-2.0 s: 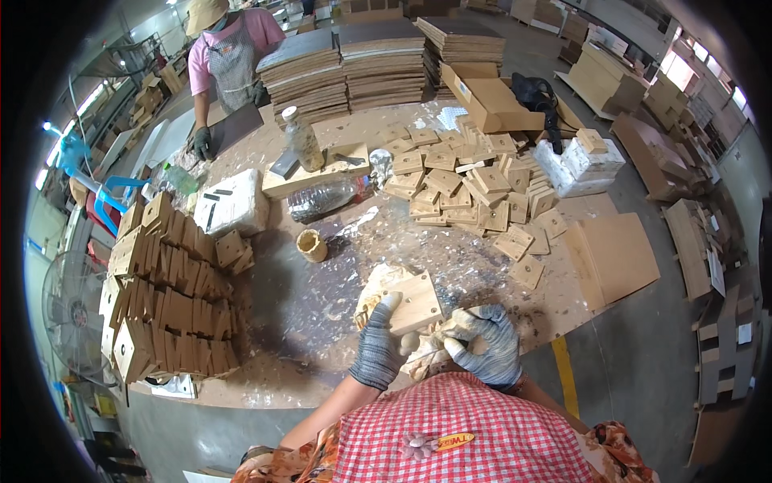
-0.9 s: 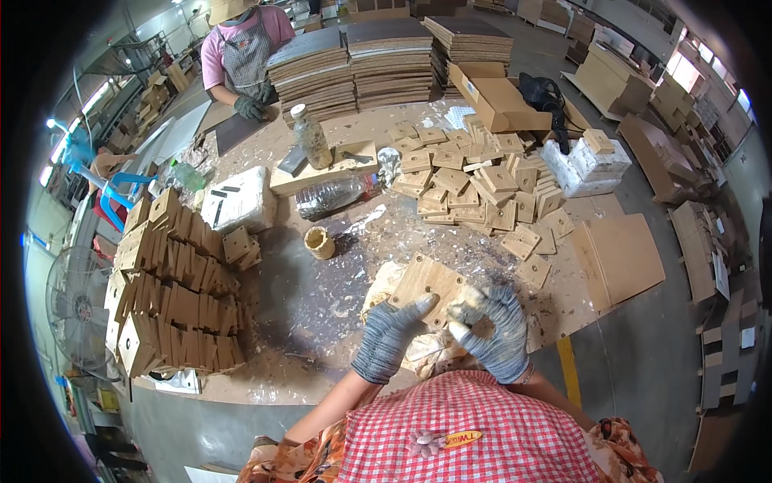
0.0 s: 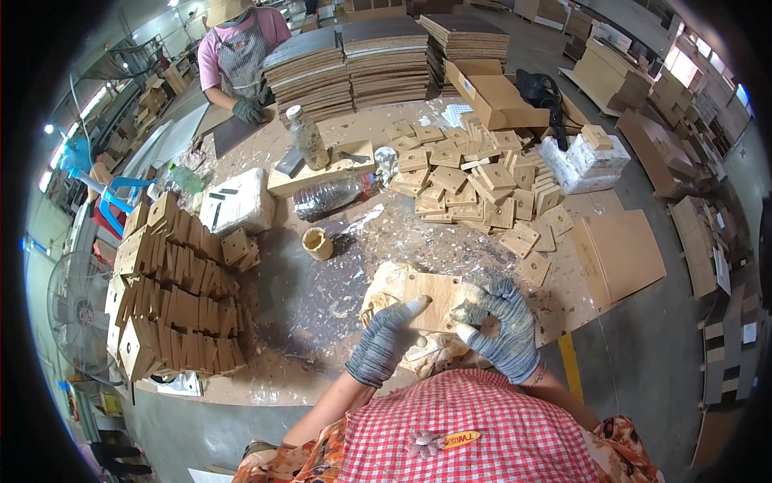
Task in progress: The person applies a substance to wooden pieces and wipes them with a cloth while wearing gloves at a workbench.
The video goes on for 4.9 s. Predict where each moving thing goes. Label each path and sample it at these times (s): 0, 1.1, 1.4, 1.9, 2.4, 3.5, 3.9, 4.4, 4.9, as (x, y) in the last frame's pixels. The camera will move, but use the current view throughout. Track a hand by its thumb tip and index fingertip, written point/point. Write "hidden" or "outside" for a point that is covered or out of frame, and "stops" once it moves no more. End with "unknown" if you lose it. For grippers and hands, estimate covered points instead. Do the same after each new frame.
square wooden plate with holes: (432, 301) (424, 289) (426, 295) (415, 304) (373, 319) (242, 238) stops
small paste-covered sponge: (468, 307) (433, 334) (466, 302) (478, 288) (489, 309) (518, 318) (505, 312) (503, 320) (502, 321)
left hand: (421, 304)/(430, 305) (425, 304)/(431, 309) (426, 313)/(429, 301) (418, 313)/(423, 323) (387, 329)/(376, 321) (268, 243)/(276, 240) (373, 255)/(375, 248) (490, 258)/(502, 239) (513, 249)/(521, 231)
right hand: (462, 331)/(470, 301) (440, 354)/(441, 322) (459, 324)/(466, 298) (469, 309)/(480, 286) (487, 312)/(487, 294) (511, 320)/(520, 305) (497, 320)/(506, 303) (491, 325)/(503, 309) (491, 324)/(507, 309)

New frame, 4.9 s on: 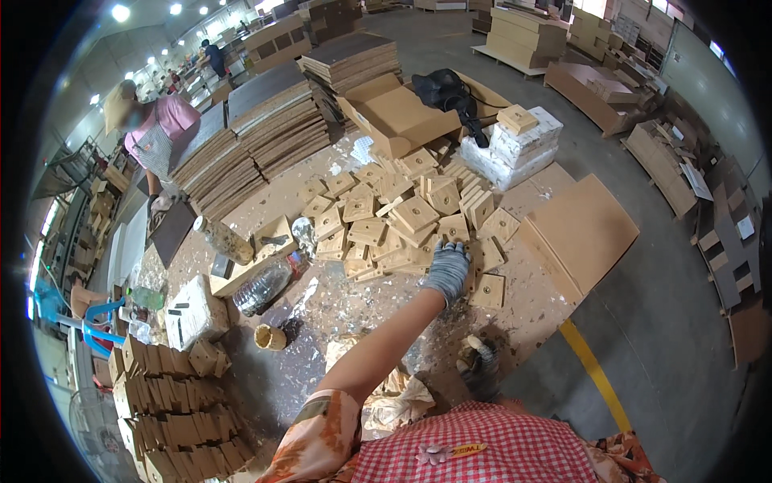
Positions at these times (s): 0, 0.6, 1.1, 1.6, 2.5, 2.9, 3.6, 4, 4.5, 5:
square wooden plate with holes: (462, 263) (399, 346) (380, 380) (382, 389) (366, 390) (368, 387) (371, 378) (377, 381) (366, 389) (376, 395)
small paste-covered sponge: (469, 355) (467, 344) (395, 376) (405, 361) (411, 373) (418, 374) (392, 406) (435, 352) (407, 365) (401, 354)
left hand: (463, 273)/(466, 251) (394, 341)/(405, 336) (404, 384)/(396, 375) (396, 395)/(391, 381) (367, 390)/(372, 376) (367, 386)/(372, 372) (371, 382)/(371, 366) (378, 385)/(374, 367) (372, 391)/(372, 373) (383, 398)/(383, 378)
right hand: (459, 361)/(470, 342) (460, 360)/(470, 332) (401, 391)/(398, 371) (405, 377)/(410, 365) (413, 389)/(411, 370) (417, 393)/(415, 372) (402, 413)/(394, 400) (432, 368)/(434, 355) (408, 380)/(404, 362) (399, 372)/(398, 351)

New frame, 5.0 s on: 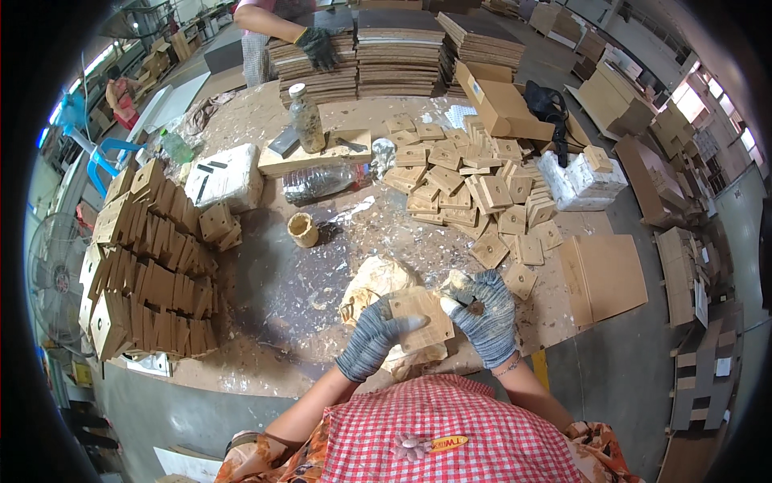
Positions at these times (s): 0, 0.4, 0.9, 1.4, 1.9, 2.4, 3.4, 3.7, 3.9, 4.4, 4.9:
square wooden plate with holes: (419, 318) (401, 299) (392, 326) (383, 328) stops
small paste-covered sponge: (456, 287) (445, 336) (424, 315) (346, 308) (330, 306) (339, 311) (336, 310) (323, 301) (318, 300) (312, 297) (321, 299)
small flat spatula stick: hidden hidden hidden (302, 234) (318, 221) (311, 224) (313, 228) (314, 227) (318, 229) (322, 288) (330, 276)
left hand: (423, 323)/(424, 306) (399, 299)/(401, 287) (391, 332)/(369, 293) (357, 321)/(340, 304) (341, 320)/(323, 300) (353, 324)/(332, 300) (347, 319)/(326, 299) (335, 311)/(314, 293) (331, 310)/(308, 292) (324, 307)/(302, 286) (333, 307)/(314, 289)
right hand: (446, 304)/(455, 283) (442, 352)/(445, 331) (439, 312)/(421, 312) (360, 310)/(356, 297) (323, 218)/(324, 207) (314, 217)/(314, 213) (322, 225)/(324, 219) (331, 227)/(328, 220) (338, 222)/(336, 225) (350, 285)/(342, 277) (354, 278)/(351, 268)

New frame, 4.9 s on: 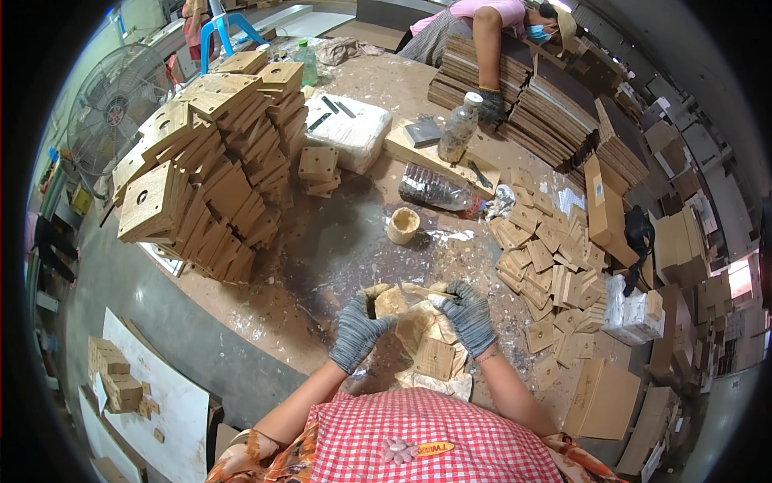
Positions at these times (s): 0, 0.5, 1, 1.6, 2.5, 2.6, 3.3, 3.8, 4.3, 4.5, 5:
small paste-covered sponge: (390, 302) (390, 304) (391, 301) (388, 301) (390, 305) (393, 307) (386, 304) (371, 302) (370, 300) (424, 323) (454, 359)
small flat spatula stick: (420, 291) (411, 312) (418, 306) (412, 312) (420, 309) (419, 305) (411, 313) (420, 225) (412, 227) (412, 227) hidden
left hand: (398, 316)/(386, 288) (396, 320)/(385, 291) (396, 318)/(388, 290) (393, 317)/(383, 289) (394, 320)/(387, 292) (396, 321)/(390, 292) (391, 320)/(381, 291) (376, 314)/(363, 287) (377, 315)/(362, 288) (427, 340)/(417, 308) (455, 377)/(453, 348)
right hand: (433, 302)/(434, 291) (432, 325)/(430, 320) (436, 324)/(435, 317) (432, 332)/(430, 323) (443, 328)/(440, 318) (439, 322)/(437, 311) (437, 328)/(433, 320) (431, 232)/(431, 227) (418, 286)/(420, 265) (450, 338)/(434, 324) (462, 372)/(463, 350)

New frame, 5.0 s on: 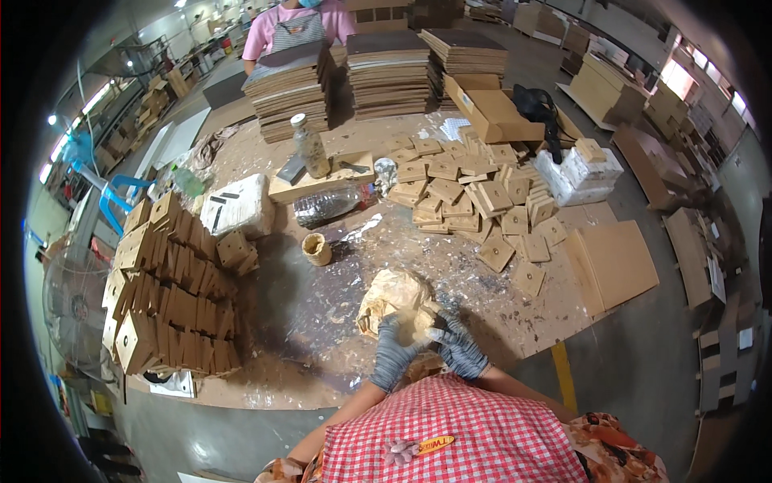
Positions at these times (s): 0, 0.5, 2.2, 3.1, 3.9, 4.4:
square wooden plate with holes: (403, 332) (408, 330) (423, 307) (423, 308) (421, 301) (395, 303)
small paste-covered sponge: (421, 324) (451, 334) (464, 296) (468, 297) (457, 311) (469, 305)
left hand: (432, 338)/(416, 315) (411, 346)/(401, 314) (427, 308)/(418, 298) (427, 311)/(418, 297) (426, 299)/(415, 292) (400, 306)/(391, 295)
right hand: (431, 330)/(425, 311) (460, 332)/(450, 328) (463, 315)/(471, 277) (468, 316)/(475, 282) (461, 330)/(461, 298) (474, 317)/(475, 296)

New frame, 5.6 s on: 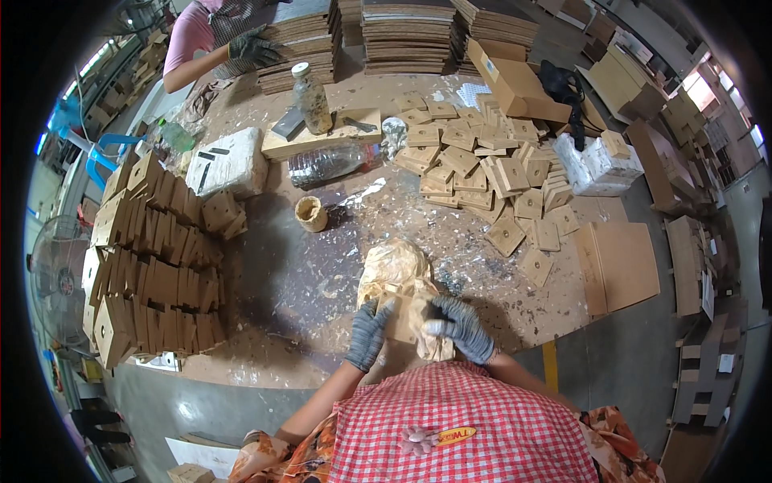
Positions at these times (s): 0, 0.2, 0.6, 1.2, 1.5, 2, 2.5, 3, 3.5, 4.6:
square wooden plate with holes: (404, 318) (398, 316) (394, 305) (415, 282) (418, 285) (421, 289) (423, 287) (425, 282) (431, 301) (433, 286)
small paste-covered sponge: (432, 314) (439, 299) (461, 270) (435, 318) (438, 318) (469, 288) (443, 320) (430, 341) (466, 315) (467, 303)
left hand: (392, 303)/(393, 302) (389, 302)/(392, 302) (377, 293)/(383, 289) (409, 291)/(398, 270) (412, 295)/(402, 275) (415, 298)/(409, 280) (416, 296)/(411, 280) (419, 290)/(413, 272) (418, 302)/(420, 287) (432, 296)/(431, 278)
right hand: (429, 328)/(423, 298) (435, 306)/(429, 283) (472, 279)/(464, 268) (437, 341)/(451, 306) (440, 339)/(453, 307) (465, 308)/(485, 277) (445, 341)/(459, 310) (436, 360)/(438, 329) (462, 339)/(480, 297) (465, 324)/(481, 298)

